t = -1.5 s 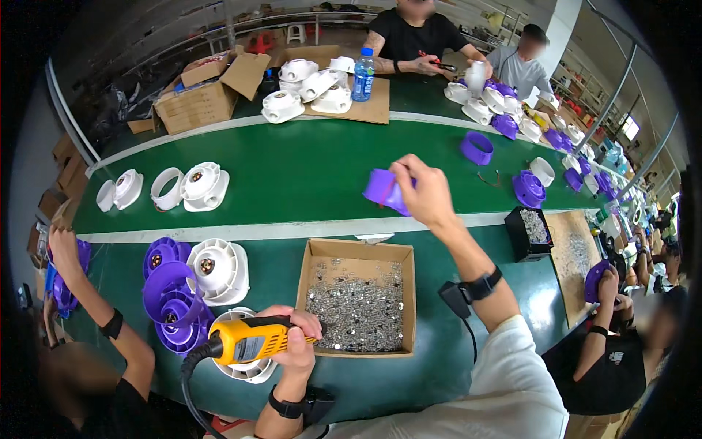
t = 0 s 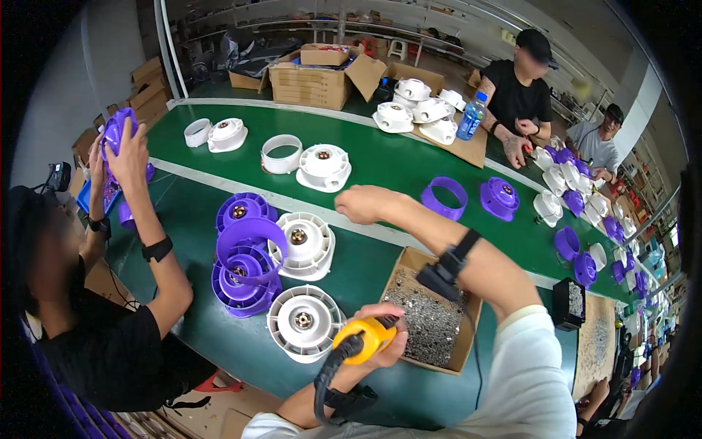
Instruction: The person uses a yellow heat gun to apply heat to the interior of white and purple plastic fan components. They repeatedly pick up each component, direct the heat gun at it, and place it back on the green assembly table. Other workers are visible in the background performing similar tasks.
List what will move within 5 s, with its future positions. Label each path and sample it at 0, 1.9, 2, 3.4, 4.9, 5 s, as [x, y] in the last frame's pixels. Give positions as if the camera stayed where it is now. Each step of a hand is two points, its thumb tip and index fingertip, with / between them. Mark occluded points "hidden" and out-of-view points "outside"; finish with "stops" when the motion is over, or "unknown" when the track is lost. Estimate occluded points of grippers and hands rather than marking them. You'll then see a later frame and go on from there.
yellow power tool: [366, 338] [395, 356] [408, 352] [460, 315] [479, 327] [479, 326]
white plastic ring: [282, 154] [434, 320] [434, 320] [427, 315] stops
left hand: [405, 331]/[390, 308] [446, 349]/[422, 298] [453, 347]/[431, 298] [473, 325]/[460, 288] [487, 338]/[471, 294] [488, 337]/[471, 296]
right hand: [340, 210]/[345, 211] [441, 344]/[435, 327] [434, 348]/[431, 330] [423, 351]/[420, 348] stops

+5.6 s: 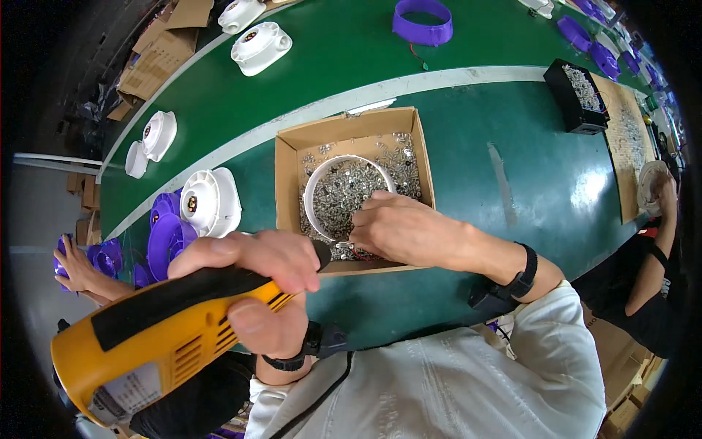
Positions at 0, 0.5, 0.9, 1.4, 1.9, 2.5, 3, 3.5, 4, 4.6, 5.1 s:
yellow power tool: [175, 335] [181, 365] [192, 362] [208, 345] [236, 331] [266, 332] [282, 332] [272, 340] [246, 326] [220, 331] [203, 346]
white plastic ring: [349, 199] [355, 191] [360, 190] [370, 177] [302, 68] [287, 53] stops
purple plastic ring: [170, 246] [170, 246] [170, 246] [170, 246] [170, 246] [170, 246] [174, 248] [158, 261] [115, 243] [70, 195] [260, 162]
purple fan motor base: [194, 270] [194, 270] [194, 270] [194, 270] [194, 270] [194, 270] [194, 270] [194, 270] [166, 290] [122, 289] [188, 240]
left hand: [234, 339]/[230, 242] [209, 366]/[190, 294] [215, 356]/[200, 300] [228, 339]/[213, 289] [274, 315]/[256, 275] [298, 315]/[274, 281] [300, 308]/[264, 288] [282, 321]/[249, 298] [266, 311]/[231, 289] [233, 329]/[223, 285] [222, 341]/[208, 293]
right hand: [365, 248]/[371, 242] [356, 247]/[351, 229] [353, 251]/[351, 226] [358, 199]/[350, 192] [240, 63]/[249, 54] [256, 144]/[247, 136] [200, 260]/[189, 252] [170, 269]/[166, 257] [108, 251]/[111, 237] [37, 197]/[51, 161] [315, 64]/[313, 88]

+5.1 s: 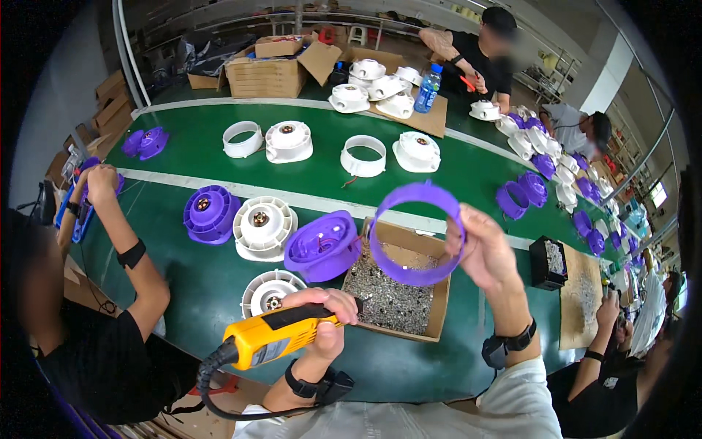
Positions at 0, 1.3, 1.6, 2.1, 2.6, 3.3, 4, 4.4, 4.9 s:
yellow power tool: [283, 333] [381, 187] [393, 191] [390, 197] [399, 193] [406, 201] [408, 206] stops
purple plastic ring: [417, 234] [406, 277] stops
left hand: [329, 331]/[321, 292] [422, 212]/[408, 197] [420, 204]/[404, 192] [414, 206]/[404, 193] [423, 210]/[410, 198] [427, 213]/[413, 193] [435, 224]/[418, 203] stops
right hand: [470, 209]/[461, 217] [389, 302]/[396, 247] [389, 300]/[394, 252] stops

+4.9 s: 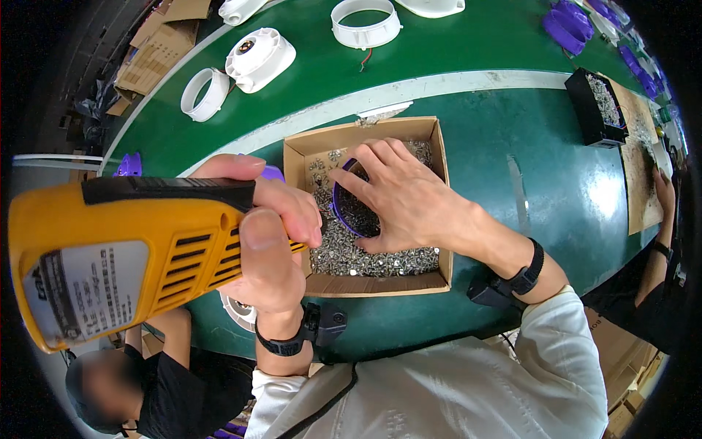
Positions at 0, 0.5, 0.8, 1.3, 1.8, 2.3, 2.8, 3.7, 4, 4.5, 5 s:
yellow power tool: [143, 252] [138, 230] [137, 232] [162, 253] [181, 367] [204, 361] [210, 351] [206, 361] [197, 366] [201, 362] [206, 370]
purple plastic ring: [371, 196] [373, 194] [370, 195] [374, 198] [379, 197] [361, 193] [361, 197] [329, 205] [345, 213] [230, 138] [147, 126]
left hand: [235, 223]/[244, 142] [244, 205]/[248, 136] [292, 211]/[273, 131] [281, 218]/[267, 172] [211, 355]/[188, 287] [234, 353]/[213, 299] [238, 339]/[217, 294] [229, 348]/[208, 302] [219, 352]/[197, 303] [219, 353]/[204, 305] [225, 364]/[210, 316]
right hand: [364, 233]/[342, 173] [366, 232]/[345, 172] [367, 232]/[343, 172] [365, 231]/[346, 170] [350, 241]/[356, 189] [367, 218]/[359, 191] [326, 196]/[346, 184] [334, 220]/[306, 175] [367, 239]/[341, 185] [271, 132]/[240, 97] [260, 225]/[203, 192]

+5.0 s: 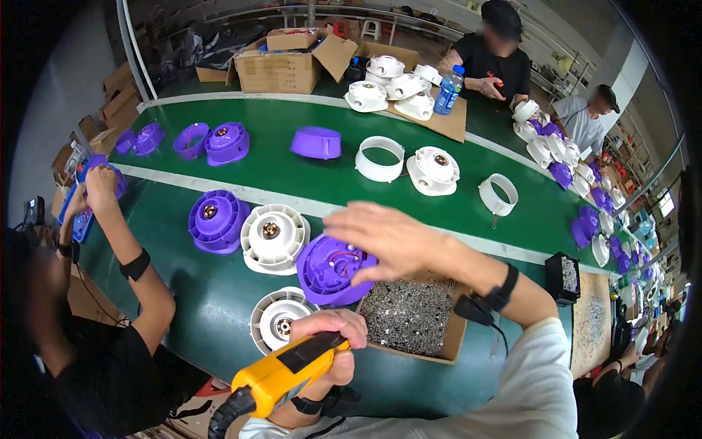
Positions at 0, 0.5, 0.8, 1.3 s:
yellow power tool: [291, 371] [282, 393] [287, 391] [303, 382]
purple fan motor base: [336, 269] [339, 251] [340, 168] [353, 144]
left hand: [349, 363]/[334, 321] [342, 390]/[323, 342] [350, 388]/[329, 342] [356, 378]/[339, 336]
right hand: [359, 276]/[334, 225] [375, 264]/[354, 234] [358, 172]/[368, 158] [366, 145]/[368, 145]

